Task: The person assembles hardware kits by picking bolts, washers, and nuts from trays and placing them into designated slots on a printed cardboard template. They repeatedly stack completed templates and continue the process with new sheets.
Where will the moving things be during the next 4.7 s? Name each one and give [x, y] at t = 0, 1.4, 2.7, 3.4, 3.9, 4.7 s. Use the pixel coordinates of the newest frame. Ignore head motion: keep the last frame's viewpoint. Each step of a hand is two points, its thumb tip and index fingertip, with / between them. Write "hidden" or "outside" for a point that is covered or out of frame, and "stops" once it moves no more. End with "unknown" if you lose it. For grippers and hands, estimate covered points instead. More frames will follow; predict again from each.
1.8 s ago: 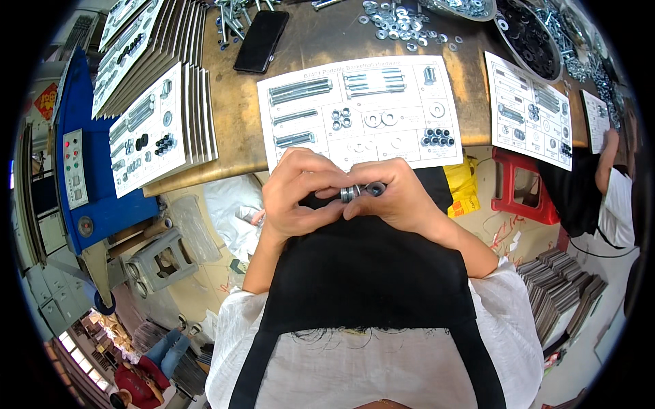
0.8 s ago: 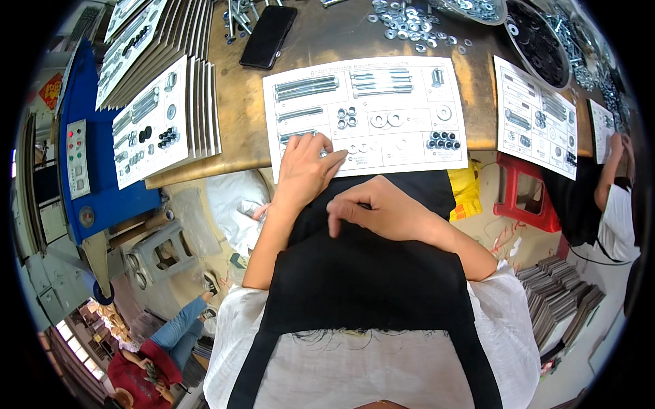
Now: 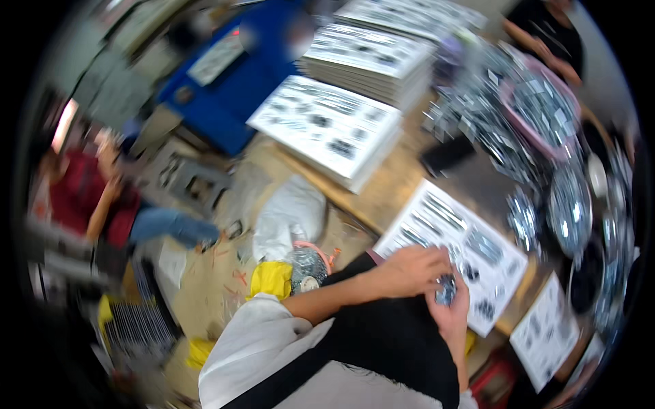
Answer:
small bunch of metal washers: [445, 289] [403, 266] [430, 283] [437, 293] [415, 311] [443, 297]
left hand: [436, 286]/[447, 272] [394, 265]/[396, 256] [417, 285]/[427, 274] [426, 290]/[437, 278] [420, 265]/[428, 251] [416, 260]/[429, 248]
right hand: [454, 266]/[440, 250] [403, 242]/[391, 239] [422, 292]/[426, 277] [421, 298]/[430, 281] [390, 324]/[387, 308] [443, 282]/[439, 293]

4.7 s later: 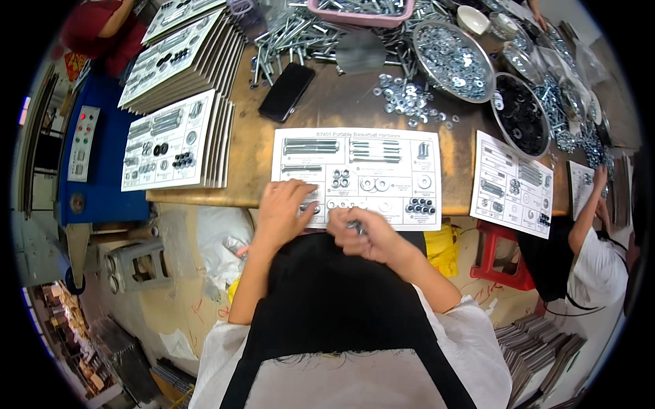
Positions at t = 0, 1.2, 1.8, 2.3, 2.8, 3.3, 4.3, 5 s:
printed cardboard hardware template: [356, 177] [354, 176] [354, 171] [314, 149] [207, 145] [162, 148] [162, 142] [162, 142]
left hand: [313, 206]/[315, 189] [268, 203]/[268, 188] [278, 208]/[275, 189] [225, 207]/[222, 177] [151, 193]/[153, 174] [116, 182]/[117, 166] [106, 190]/[105, 185] [299, 190]/[301, 182]
right hand: [343, 212]/[346, 225] [448, 156]/[445, 156] [438, 162]/[433, 151] [436, 118]/[427, 105] [304, 99]/[294, 91] [213, 117]/[210, 111] [234, 139]/[236, 142] [274, 138]/[270, 137]

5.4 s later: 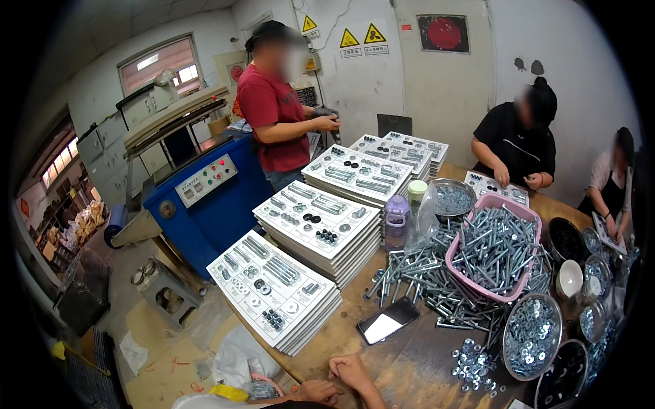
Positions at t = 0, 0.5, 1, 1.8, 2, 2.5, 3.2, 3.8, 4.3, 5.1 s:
printed cardboard hardware template: outside outside outside outside outside outside outside [403, 403] [398, 408] [398, 408]
left hand: [337, 393]/[340, 392] [333, 392]/[334, 393] [326, 378]/[327, 382] [336, 381]/[336, 384] [337, 381]/[336, 383] [346, 388]/[351, 389] [336, 408]/[343, 396] [323, 377]/[327, 372] [338, 363]/[341, 362] [335, 364]/[337, 364]
right hand: [337, 368]/[336, 374] [337, 365]/[337, 372] [428, 375]/[423, 370] unknown

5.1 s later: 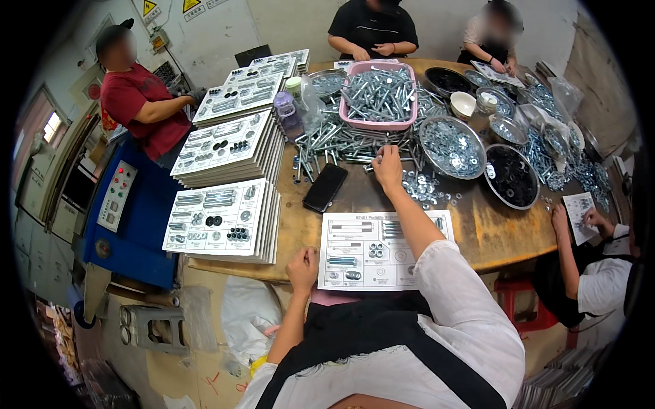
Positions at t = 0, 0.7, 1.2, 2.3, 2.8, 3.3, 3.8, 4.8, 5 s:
bunch of long steel bolts: [377, 162] [335, 215] [325, 224] [348, 226] stops
single steel bolt: hidden hidden hidden hidden hidden hidden [387, 107] [334, 240] [336, 240]
left hand: [311, 250]/[313, 250] [335, 214]/[346, 217] [325, 240]/[327, 234] [333, 234]/[333, 221] [341, 232]/[344, 221] [310, 243]/[310, 234] [311, 252]/[314, 253] stops
right hand: [377, 159]/[381, 153] [347, 228]/[347, 220] [389, 166]/[387, 161] [376, 213]/[373, 209] [382, 222]/[375, 219] [401, 126]/[398, 122] [394, 107]/[399, 107] [338, 246]/[337, 240] [340, 245]/[338, 240]

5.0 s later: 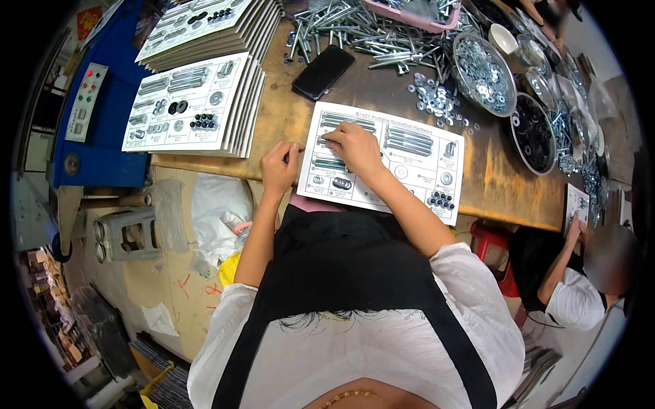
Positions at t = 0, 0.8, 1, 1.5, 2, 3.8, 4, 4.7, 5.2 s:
single steel bolt: [329, 140] [350, 144] stops
small stack of silver washers: hidden hidden hidden hidden [439, 113] [397, 140] [404, 139] [403, 162] [397, 173]
left hand: [295, 145]/[299, 148] [290, 139]/[297, 141] [329, 130]/[336, 129] [430, 111]/[430, 102] [437, 120]/[443, 110] [402, 149]/[407, 127] [407, 151]/[413, 128] [401, 170]/[414, 150] [398, 187]/[409, 160]
right hand: [330, 144]/[329, 139] [439, 112]/[440, 107] [443, 116]/[443, 110] [444, 112]/[443, 108] [444, 114]/[436, 115] [439, 120]/[445, 121] [437, 120]/[442, 120] [413, 163]/[416, 151] [408, 177]/[411, 159]

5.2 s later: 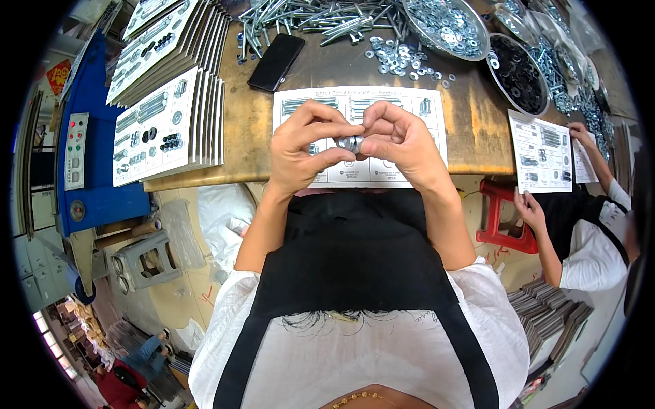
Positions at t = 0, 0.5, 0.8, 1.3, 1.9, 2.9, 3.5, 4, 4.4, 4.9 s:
small stack of silver washers: [350, 143] [348, 160] [304, 130] [330, 65] stops
handful of silver washers: hidden hidden hidden hidden [449, 39] [455, 34] [477, 41] [504, 89] [393, 127] [375, 134]
left hand: [356, 159]/[357, 126] [351, 167]/[353, 152] [312, 142]/[310, 127] [334, 70]/[332, 62] [275, 84]/[278, 75] [241, 145]/[245, 145] [240, 145]/[244, 144] [242, 143]/[246, 143] [308, 142]/[306, 142] [368, 154]/[350, 140]
right hand: [361, 145]/[364, 125] [389, 121]/[384, 113] [401, 116]/[393, 113] [385, 118]/[377, 115] [439, 36]/[454, 40] [455, 22]/[451, 21] [481, 28]/[484, 25] [511, 69]/[513, 71] [399, 104]/[395, 96] [382, 108]/[378, 101]

